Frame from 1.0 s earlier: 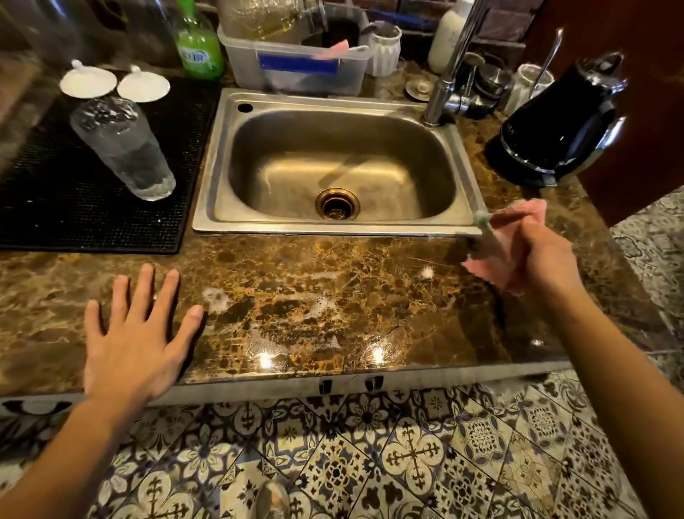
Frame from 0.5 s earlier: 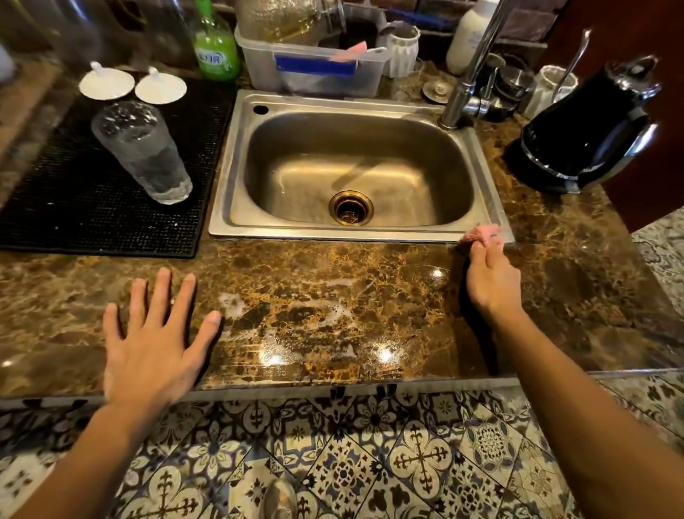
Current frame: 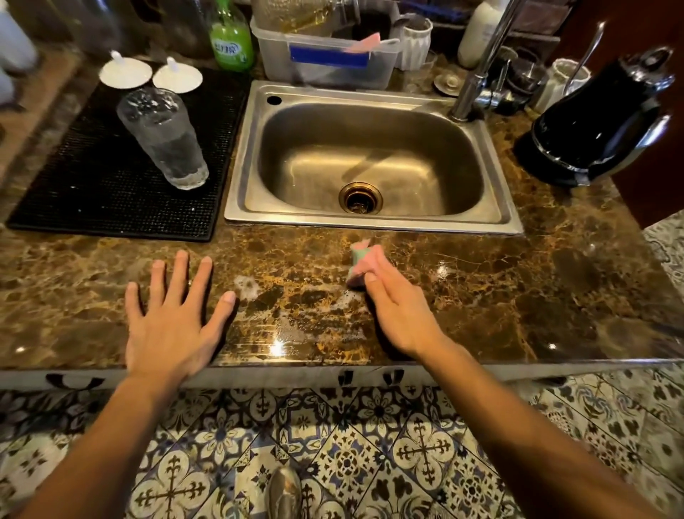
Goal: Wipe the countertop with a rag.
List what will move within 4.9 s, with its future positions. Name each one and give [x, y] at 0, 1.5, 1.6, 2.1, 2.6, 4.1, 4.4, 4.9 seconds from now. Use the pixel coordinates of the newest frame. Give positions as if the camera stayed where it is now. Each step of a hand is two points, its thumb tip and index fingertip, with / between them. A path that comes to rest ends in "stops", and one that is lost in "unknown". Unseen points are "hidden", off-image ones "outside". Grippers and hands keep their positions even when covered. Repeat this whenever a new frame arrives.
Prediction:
pink and green rag: [364, 261] [352, 257] [345, 228] [205, 244] [239, 297] [232, 372] [223, 376] [678, 254]
left hand: [227, 293]/[203, 257] [217, 289]/[201, 255] [212, 288]/[201, 256] [190, 298]/[171, 259] [199, 295]/[184, 258] [183, 287]/[200, 270] [145, 258]/[197, 297] [595, 205]/[603, 210]
right hand: [369, 270]/[361, 257] [367, 231]/[346, 230] [358, 215]/[333, 223] [215, 238]/[211, 260] [245, 281]/[255, 305] [243, 375]/[215, 384] [280, 339]/[234, 329] unknown

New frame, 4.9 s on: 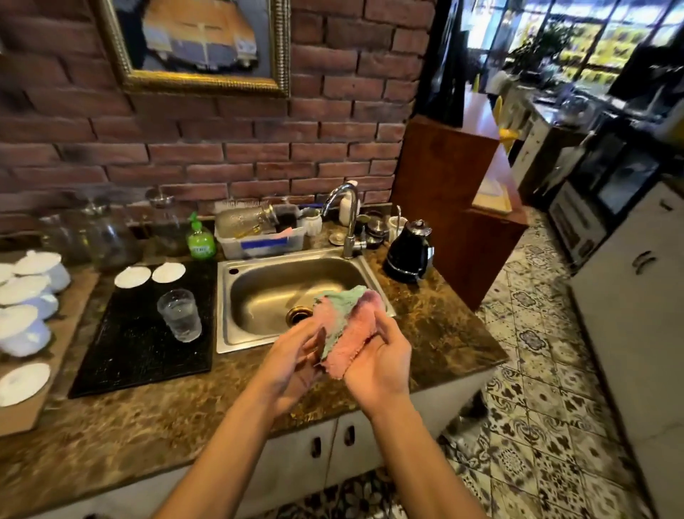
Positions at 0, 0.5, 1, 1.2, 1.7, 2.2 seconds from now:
pink and green rag: [345, 326] [481, 303] [511, 309] [491, 304] [442, 313] [434, 337]
left hand: [324, 324]/[338, 320] [443, 287]/[453, 288] [480, 286]/[505, 290] [474, 280]/[483, 286] [428, 293]/[437, 302] [421, 317]/[426, 327]
right hand: [367, 307]/[345, 295] [503, 282]/[485, 281] [553, 279]/[521, 288] [523, 279]/[516, 294] [457, 303]/[454, 304] [444, 326]/[439, 329]

